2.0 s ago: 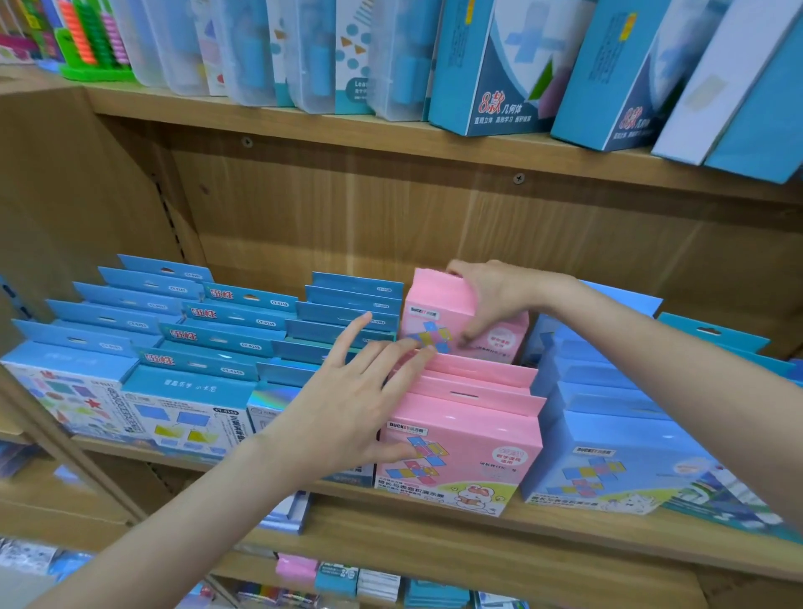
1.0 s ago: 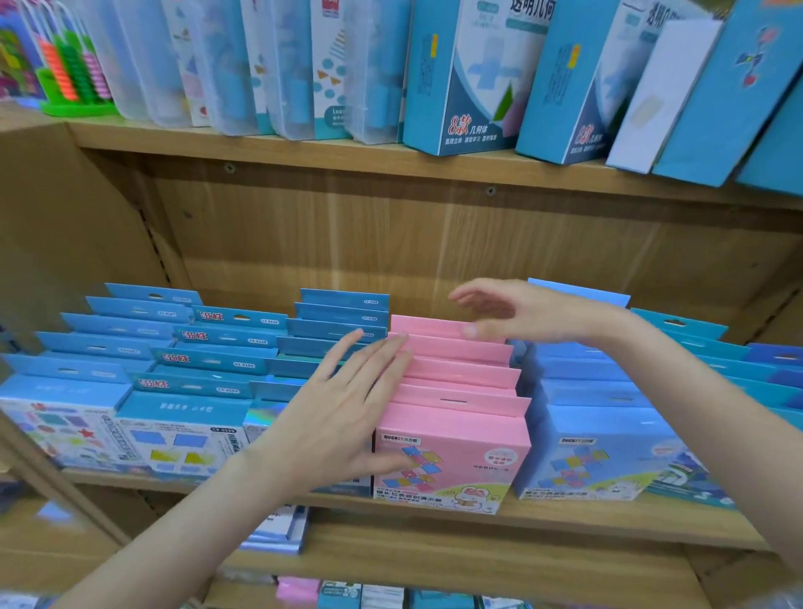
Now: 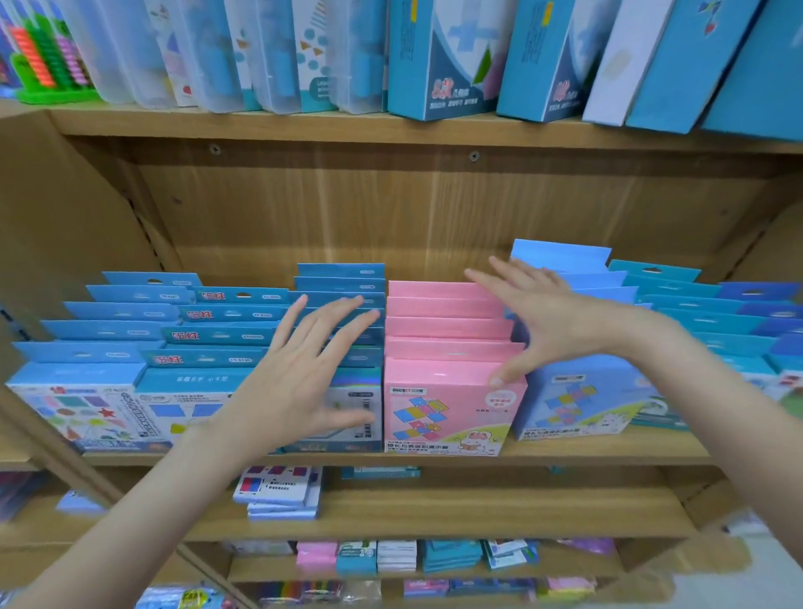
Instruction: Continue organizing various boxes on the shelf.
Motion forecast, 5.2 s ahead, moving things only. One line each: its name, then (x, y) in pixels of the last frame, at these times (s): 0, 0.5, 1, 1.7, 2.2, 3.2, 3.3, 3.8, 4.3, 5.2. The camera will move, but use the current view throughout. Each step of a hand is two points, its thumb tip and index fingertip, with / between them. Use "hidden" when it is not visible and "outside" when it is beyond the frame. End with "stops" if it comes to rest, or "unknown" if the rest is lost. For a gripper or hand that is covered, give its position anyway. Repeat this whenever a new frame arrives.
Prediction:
pink box: (449, 404) (541, 397) (550, 396) (597, 392) stops
pink box: (448, 329) (496, 333) (483, 335) (426, 326) stops
pink box: (445, 308) (450, 311) (449, 311) (420, 307) stops
light blue box: (563, 316) (563, 318) (545, 331) (587, 322) (584, 325) (593, 324) (592, 324) (598, 326) (622, 327) (614, 327)
light blue box: (612, 296) (589, 292) (616, 305) (658, 294) stops
light blue box: (592, 280) (592, 280) (592, 280) (592, 280) (567, 285) (603, 284) stops
light blue box: (561, 257) (561, 257) (561, 257) (561, 257) (550, 254) (548, 270) (550, 270) (576, 270) stops
teal geometry kit box: (715, 323) (715, 323) (715, 323) (715, 323) (715, 323) (715, 323) (715, 323) (715, 323) (683, 339) (697, 330)
teal geometry kit box: (690, 304) (690, 304) (690, 304) (690, 304) (690, 304) (690, 304) (690, 304) (690, 304) (675, 319) (676, 313)
left hand: (384, 412)/(375, 311) (511, 415)/(489, 313) (489, 419)/(483, 318) (554, 406)/(515, 319) (568, 396)/(527, 319) (568, 394)/(550, 308) (569, 392)/(547, 307) (585, 391)/(558, 293) (629, 414)/(642, 313) (591, 421)/(598, 334)
right hand: (485, 389)/(462, 267) (597, 393)/(553, 282) (577, 416)/(533, 295) (633, 390)/(604, 296) (565, 281)/(561, 290) (544, 280)/(535, 286) (544, 280)/(537, 286) (592, 265)/(573, 261) (702, 395)/(659, 286) (699, 389)/(677, 272)

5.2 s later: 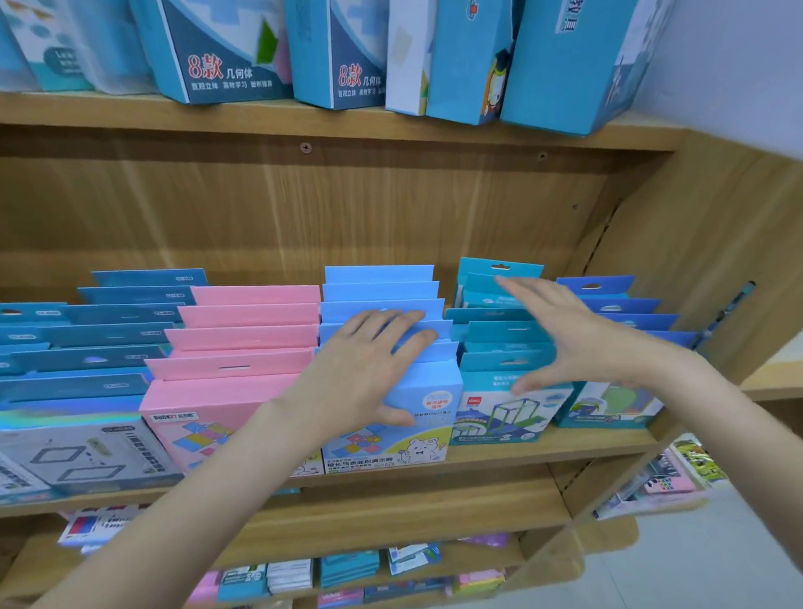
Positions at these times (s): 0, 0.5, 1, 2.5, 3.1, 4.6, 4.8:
light blue box: (433, 331) (438, 337) (438, 337) (434, 331) (433, 329) (356, 332) (356, 332)
teal geometry kit box: (504, 402) (517, 398) (533, 383) (535, 403) (523, 404) (552, 392) (553, 388)
teal geometry kit box: (501, 269) (501, 269) (501, 269) (501, 269) (501, 269) (480, 267) (476, 267)
left hand: (409, 434)/(419, 339) (472, 315)/(464, 280) (464, 286)/(472, 292) (398, 425)/(406, 347) (404, 420)/(409, 345) (491, 402)/(458, 336) (490, 403)/(459, 336)
right hand: (506, 395)/(497, 272) (511, 403)/(511, 309) (508, 407)/(507, 327) (532, 412)/(494, 304) (500, 409)/(542, 305) (500, 294)/(495, 285) (496, 294)/(495, 293)

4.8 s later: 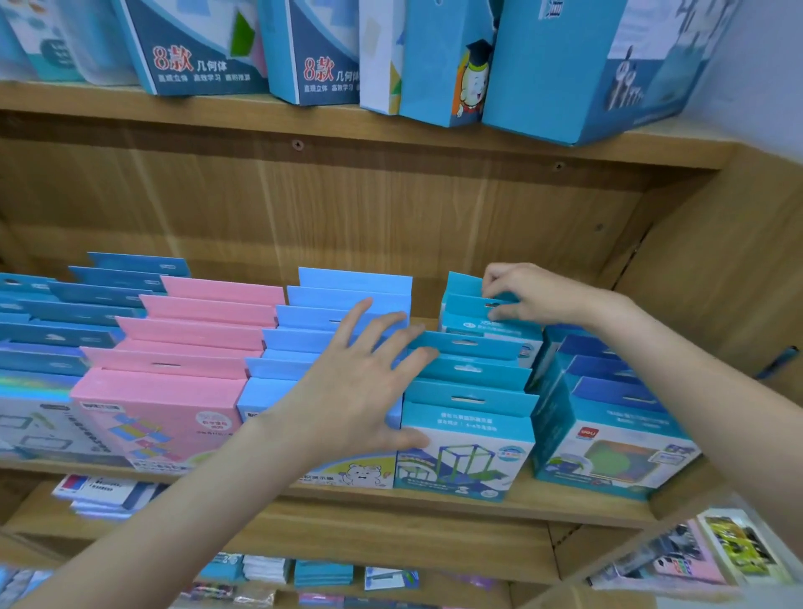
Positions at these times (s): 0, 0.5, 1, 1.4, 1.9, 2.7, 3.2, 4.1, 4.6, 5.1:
teal geometry kit box: (464, 448) (464, 446) (463, 446) (461, 451) (479, 472) (480, 457) (484, 460) (470, 462) stops
teal geometry kit box: (474, 372) (474, 372) (474, 372) (474, 372) (488, 374) (508, 376) (516, 377) (524, 379) (516, 380) (520, 385)
teal geometry kit box: (487, 318) (458, 325) stops
teal geometry kit box: (467, 285) (436, 300) (451, 307) (451, 308) (458, 308) stops
teal box with dark blue tab: (615, 446) (615, 446) (615, 446) (615, 446) (617, 457) (592, 461) (595, 464) (595, 464) (589, 466) (589, 469)
teal box with dark blue tab: (602, 368) (602, 368) (602, 368) (602, 368) (617, 380) (557, 382) (597, 387) (597, 387) (570, 383) (578, 387)
teal box with dark blue tab: (587, 345) (587, 345) (587, 345) (587, 345) (607, 358) (546, 367) (588, 364) (588, 364) (567, 361) (575, 366)
teal box with dark blue tab: (565, 330) (565, 330) (565, 330) (565, 330) (565, 330) (565, 330) (623, 341) (578, 341) stops
left hand: (432, 443)/(420, 360) (430, 441)/(420, 359) (428, 440)/(418, 359) (429, 437)/(420, 360) (504, 491)/(523, 366) (486, 485)/(476, 400) (533, 471)/(487, 387) (566, 450)/(544, 327) (523, 449)/(523, 346) (528, 460)/(517, 368)
right hand: (482, 317)/(482, 317) (452, 331)/(460, 331) (464, 322)/(445, 327) (470, 313)/(449, 310) (616, 437)/(603, 318) (576, 470)/(533, 348) (607, 332)/(604, 279) (616, 313)/(596, 291) (598, 362)/(589, 339) (630, 376)/(593, 356)

